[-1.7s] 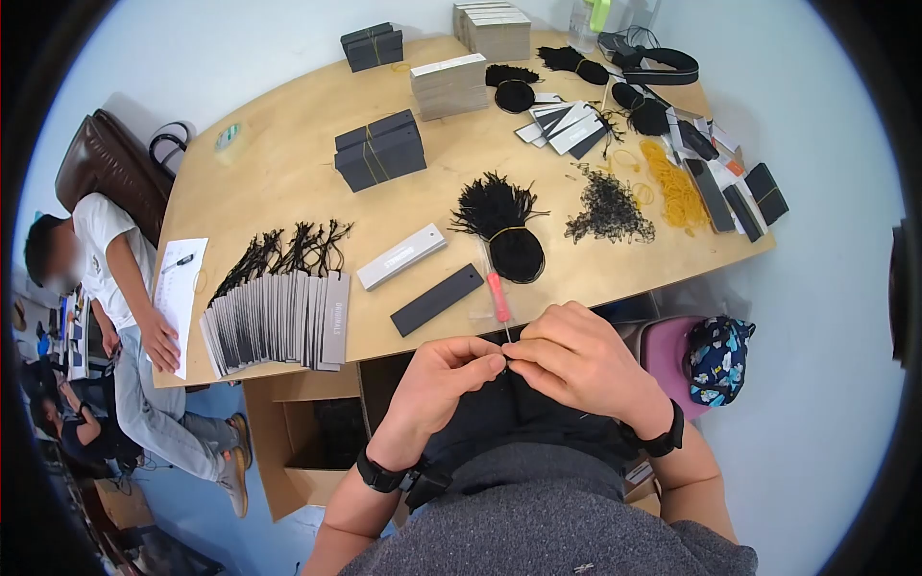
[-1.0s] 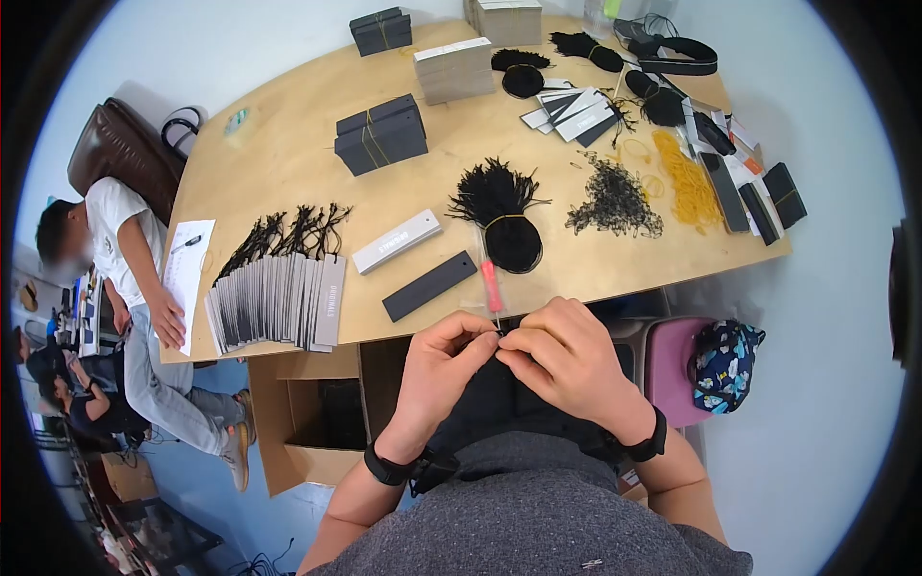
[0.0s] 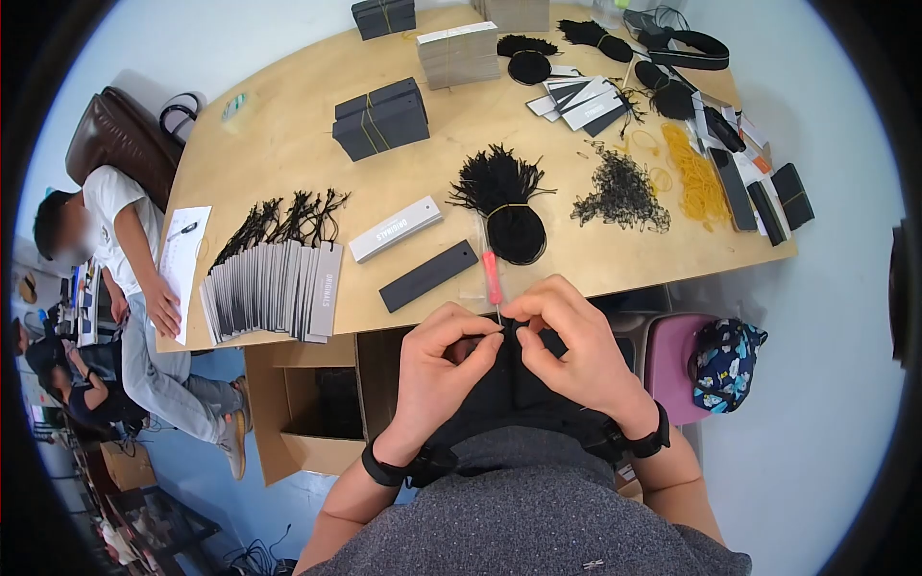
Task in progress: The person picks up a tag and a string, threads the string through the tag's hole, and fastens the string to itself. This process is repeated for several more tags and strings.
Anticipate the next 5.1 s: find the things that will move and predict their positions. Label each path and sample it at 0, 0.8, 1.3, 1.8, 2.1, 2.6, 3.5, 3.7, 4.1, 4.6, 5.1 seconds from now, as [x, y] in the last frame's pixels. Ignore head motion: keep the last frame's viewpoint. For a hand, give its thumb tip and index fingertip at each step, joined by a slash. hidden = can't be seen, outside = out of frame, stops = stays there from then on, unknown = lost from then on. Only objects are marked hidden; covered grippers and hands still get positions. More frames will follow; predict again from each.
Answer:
light gray paper tag: [395, 226] [395, 226] [395, 226] [395, 226] [395, 226] [395, 226] [401, 219] [394, 217] [436, 264] [434, 264] [469, 345]
black string loop: [509, 328] [503, 337] [497, 333] [498, 327] [506, 331] [523, 334] [544, 322] [550, 328] [546, 332] [547, 347] [551, 354]
small black safety pin: hidden hidden hidden hidden [517, 333] [543, 325] [544, 314] [551, 321] [548, 326] [548, 340] [552, 349]
left hand: [496, 340]/[497, 331] [494, 343]/[494, 334] [485, 333]/[490, 326] [486, 332]/[493, 322] [483, 332]/[495, 322] [494, 342]/[500, 334] [416, 227]/[407, 198] [412, 225]/[400, 200] [451, 269]/[439, 247] [451, 267]/[440, 246] [485, 356]/[483, 321]
right hand: [521, 335]/[516, 311] [515, 344]/[522, 332] [506, 344]/[518, 333] [506, 336]/[515, 325] [521, 335]/[529, 325] [547, 333]/[557, 325] [549, 318]/[550, 321] [557, 325]/[558, 326] [554, 329]/[555, 329] [554, 342]/[556, 343] [557, 350]/[559, 351]

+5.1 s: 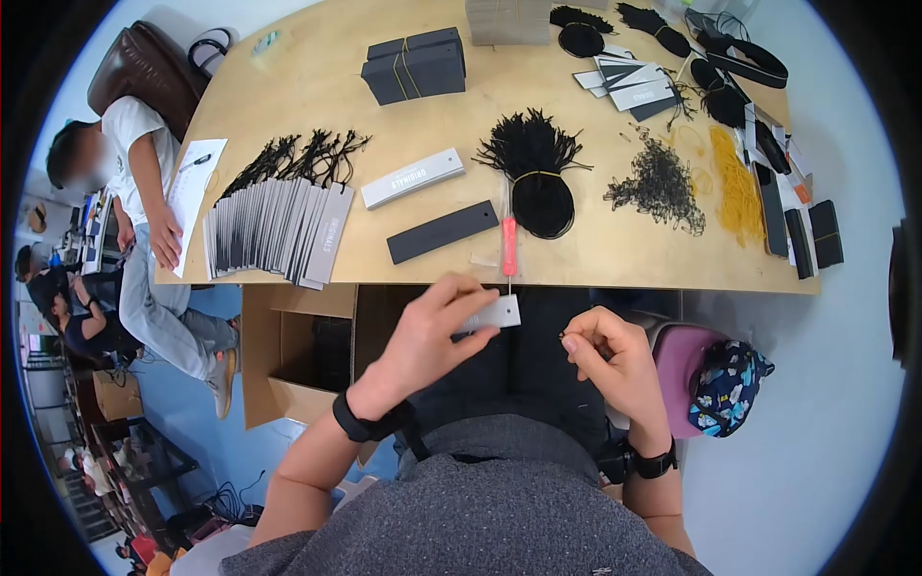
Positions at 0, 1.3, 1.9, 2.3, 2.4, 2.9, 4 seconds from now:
light gray paper tag: [473, 315] [481, 319] [469, 346] [456, 346] [455, 346] [457, 337] [460, 354]
black string loop: [560, 341] [514, 324] [508, 333] [502, 352] [498, 357] [491, 342] [515, 363]
left hand: [488, 331]/[492, 292] [498, 326]/[504, 316] [484, 356]/[493, 340] [476, 353]/[485, 338] [475, 354]/[485, 338] [475, 345]/[486, 329] [474, 368]/[493, 336]
right hand: [567, 338]/[569, 339] [519, 332]/[527, 334] [523, 334]/[516, 315] [535, 339]/[531, 374] [520, 354]/[526, 391] [488, 362]/[492, 347] [543, 360]/[540, 354]

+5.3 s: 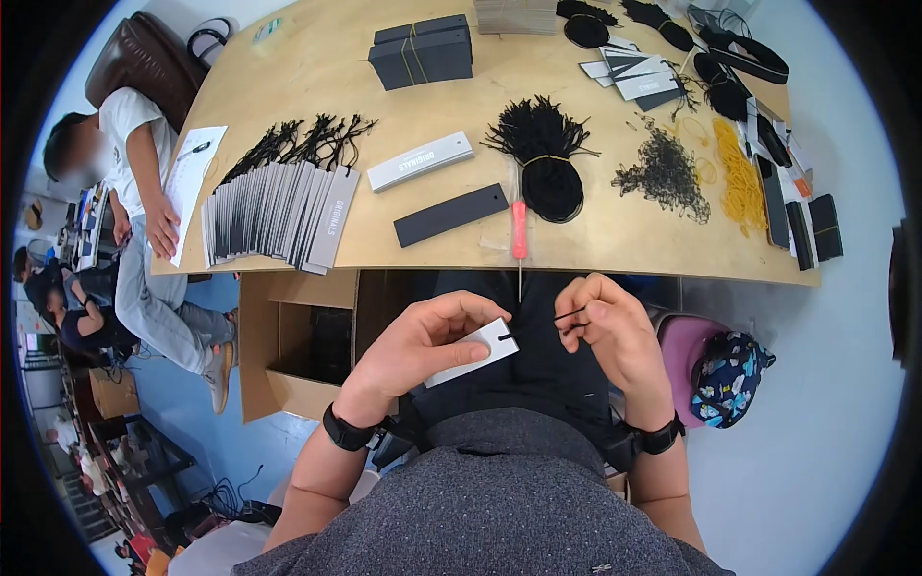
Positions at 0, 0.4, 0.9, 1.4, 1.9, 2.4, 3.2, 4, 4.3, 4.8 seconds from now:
light gray paper tag: [470, 356] [464, 365] [314, 175] [336, 217] stops
black string loop: [555, 320] [546, 337] [346, 119] hidden hidden hidden hidden hidden hidden hidden
black string loop: hidden hidden hidden [549, 206] [545, 262] [533, 255] [541, 283] [538, 278] [539, 287] [539, 293]
left hand: [491, 352]/[507, 317] [464, 371]/[494, 336] [323, 167]/[316, 128] [351, 218]/[349, 178] [526, 237]/[554, 251] [520, 262]/[540, 269] [532, 290]/[543, 292] [532, 284]/[538, 282] [530, 290]/[536, 285] [531, 297]/[535, 292]
right hand: [588, 302]/[584, 313] [600, 308]/[599, 327] [583, 289]/[542, 251] [560, 218]/[559, 210] [537, 308]/[543, 305] [543, 310]/[552, 292] [552, 293]/[559, 283] [605, 239]/[608, 230] [643, 206]/[636, 191] [629, 223]/[630, 215]

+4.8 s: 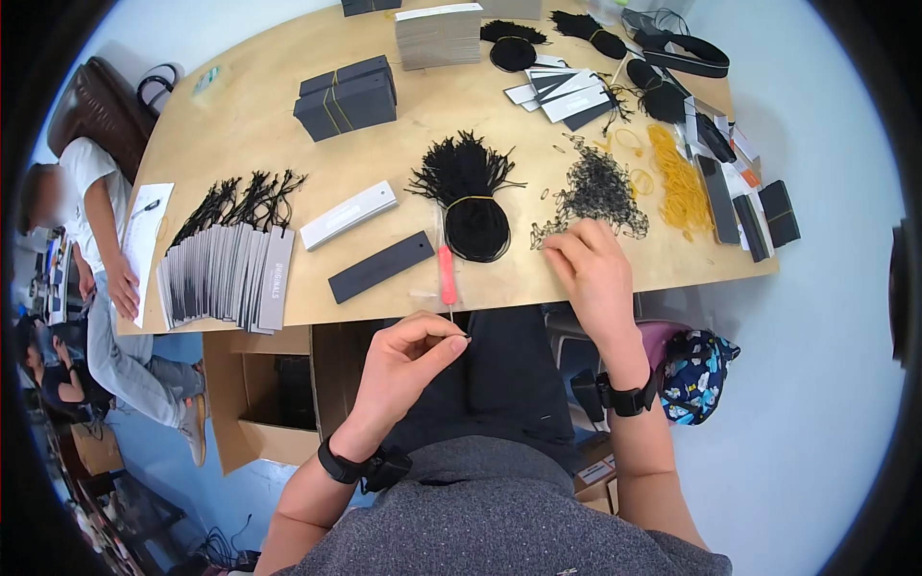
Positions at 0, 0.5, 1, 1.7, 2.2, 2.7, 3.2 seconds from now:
black string loop: [468, 338] [472, 323] [466, 329] [466, 337] [469, 342] [462, 346] [446, 338]
small black safety pin: [543, 246] [521, 269] [472, 329] [468, 336] [473, 342] [466, 344] [449, 339]
left hand: [460, 343]/[464, 337] [464, 327]/[469, 325] [455, 331]/[461, 326] [457, 339]/[464, 339] [458, 347]/[465, 338] [448, 353]/[457, 340] [436, 342]/[443, 336]
right hand: [557, 253]/[557, 245] [529, 278]/[533, 271] [478, 316]/[479, 316] [484, 340]/[479, 331] [480, 350]/[487, 339] [473, 353]/[479, 346] [461, 345]/[459, 324]

